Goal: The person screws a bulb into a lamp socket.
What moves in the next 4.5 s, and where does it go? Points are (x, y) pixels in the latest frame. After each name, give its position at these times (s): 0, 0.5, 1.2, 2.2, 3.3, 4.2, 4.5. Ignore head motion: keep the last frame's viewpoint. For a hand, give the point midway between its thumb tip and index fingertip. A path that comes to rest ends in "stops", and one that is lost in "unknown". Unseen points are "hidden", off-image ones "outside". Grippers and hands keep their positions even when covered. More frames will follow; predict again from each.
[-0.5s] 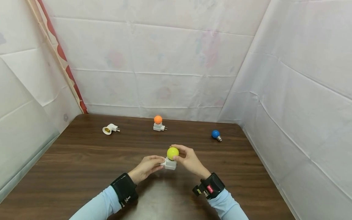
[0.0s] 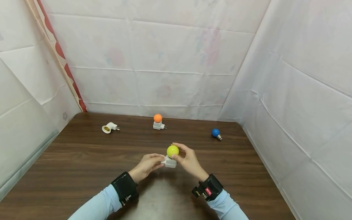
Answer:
yellow light bulb: (173, 152) (172, 155) (172, 154) (170, 154) (169, 158) (167, 159) (169, 149)
left hand: (160, 159) (160, 161) (159, 159) (158, 158) (157, 166) (157, 171) (160, 160)
right hand: (167, 150) (165, 153) (165, 154) (164, 154) (163, 164) (164, 163) (165, 154)

